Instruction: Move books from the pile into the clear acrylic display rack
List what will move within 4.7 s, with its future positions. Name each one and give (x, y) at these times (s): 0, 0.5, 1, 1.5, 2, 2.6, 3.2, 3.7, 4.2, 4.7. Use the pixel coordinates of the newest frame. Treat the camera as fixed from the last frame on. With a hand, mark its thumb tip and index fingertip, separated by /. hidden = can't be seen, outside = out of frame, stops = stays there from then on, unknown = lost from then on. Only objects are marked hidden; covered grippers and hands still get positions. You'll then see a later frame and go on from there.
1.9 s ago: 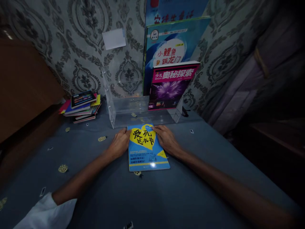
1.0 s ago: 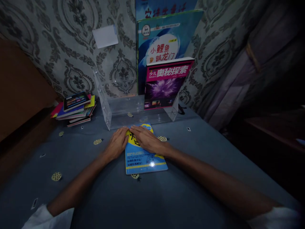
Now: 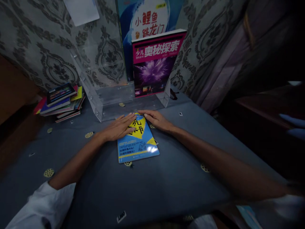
blue book with yellow heart: (136, 137) (136, 137) (136, 137) (136, 137) (136, 137) (136, 137) (136, 137) (134, 138) (134, 141) (144, 137)
left hand: (135, 128)/(137, 117) (146, 140)/(153, 129) (149, 160)/(162, 150) (118, 123)/(124, 118) (122, 127)/(125, 120) (122, 127)/(125, 121) (121, 127)/(125, 121) (122, 127)/(122, 121) (119, 123)/(121, 122) unknown
right hand: (143, 114)/(136, 112) (143, 115)/(136, 112) (142, 117)/(135, 114) (126, 132)/(119, 130) (122, 165)/(114, 153) (136, 135)/(133, 124) (139, 130)/(136, 119) (141, 153)/(141, 129) (141, 158)/(141, 128) (156, 129)/(148, 112)

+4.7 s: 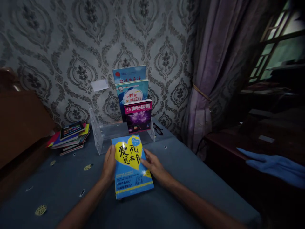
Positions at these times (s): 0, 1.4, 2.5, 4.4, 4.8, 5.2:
blue book with yellow heart: (131, 165) (132, 169) (131, 166) (141, 107) (138, 110) (137, 115)
right hand: (139, 158)/(136, 145) (144, 173)/(142, 169) (145, 172)/(141, 168) unknown

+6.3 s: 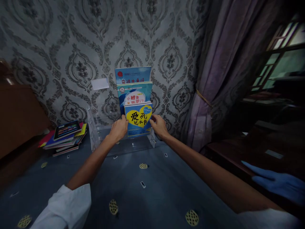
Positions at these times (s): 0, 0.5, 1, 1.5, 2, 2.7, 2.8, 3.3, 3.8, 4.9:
black and blue book with Earth cover: (67, 130) (67, 130) (67, 130) (67, 130) (67, 129) (65, 134) (64, 136) (61, 150) (66, 174) (82, 207)
left hand: (127, 121)/(125, 120) (128, 121)/(126, 119) (127, 122)/(125, 118) (113, 133)/(115, 127) (73, 133)/(67, 128) (67, 140)/(69, 134) (65, 142)/(68, 135) (61, 161)/(66, 152) (59, 191)/(71, 178) (79, 185)/(82, 172)
right hand: (151, 120)/(148, 116) (151, 120)/(148, 114) (151, 121)/(147, 118) (149, 128)/(149, 119) (128, 157)/(124, 156) (126, 164)/(121, 166) (126, 165)/(121, 167) (126, 166)/(121, 168) (124, 166)/(121, 168) (124, 169)/(120, 172)

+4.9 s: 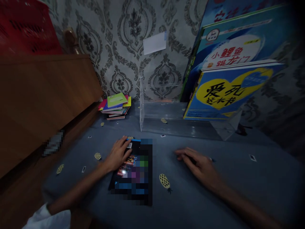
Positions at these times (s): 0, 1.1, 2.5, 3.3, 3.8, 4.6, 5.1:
black and blue book with Earth cover: (133, 168) (179, 174) (177, 172) stops
left hand: (129, 149)/(131, 140) (165, 152)/(164, 142) (174, 156)/(172, 146) (183, 157)/(191, 152) (193, 174)/(203, 172) (196, 207)/(209, 205) (157, 152)/(165, 146)
right hand: (181, 154)/(174, 155) (175, 160)/(166, 151) (189, 158)/(180, 150) (199, 148)/(188, 138) (198, 149)/(188, 139) (197, 151)/(186, 142) (192, 156)/(184, 143)

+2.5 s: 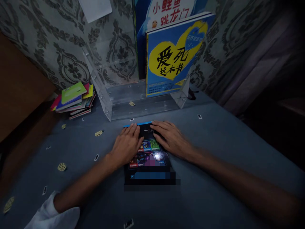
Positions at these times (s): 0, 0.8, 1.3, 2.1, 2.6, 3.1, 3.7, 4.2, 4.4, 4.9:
black and blue book with Earth cover: (147, 151) (147, 151) (147, 151) (147, 151) (147, 151) (147, 151) (147, 151) (147, 151) (147, 151) (136, 146)
left hand: (142, 137)/(140, 127) (150, 134)/(156, 127) (158, 147)/(166, 142) (161, 178)/(172, 169) (125, 139)/(133, 130) (122, 175)/(135, 161) (126, 207)/(141, 190) (168, 210)/(176, 187) (174, 206)/(180, 182) (156, 197)/(150, 193)
right hand: (154, 134)/(147, 128) (160, 122)/(151, 115) (159, 123)/(151, 117) (158, 126)/(150, 119) (156, 131)/(149, 121) (156, 132)/(149, 123) (155, 132)/(148, 124) (156, 131)/(148, 124) (156, 131)/(148, 125) (162, 137)/(155, 130)

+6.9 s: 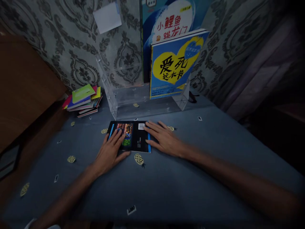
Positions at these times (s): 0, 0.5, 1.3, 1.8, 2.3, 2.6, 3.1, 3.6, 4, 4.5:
black and blue book with Earth cover: (130, 136) (134, 183) (131, 137) (129, 133) (129, 132) stops
left hand: (128, 151)/(127, 134) (128, 224)/(128, 174) (105, 130)/(103, 124) (112, 123)/(110, 119) (112, 121)/(109, 118) (112, 119)/(110, 117) (116, 129)/(117, 125) (142, 125)/(146, 119) (141, 126)/(147, 119) (114, 128)/(118, 123)
right hand: (145, 140)/(141, 129) (168, 222)/(148, 179) (153, 132)/(159, 142) (149, 124)/(145, 122) (148, 126)/(143, 122) (148, 127)/(142, 123) (148, 128)/(142, 125) (152, 125)/(143, 116) (147, 129)/(141, 119) (144, 126)/(140, 119)

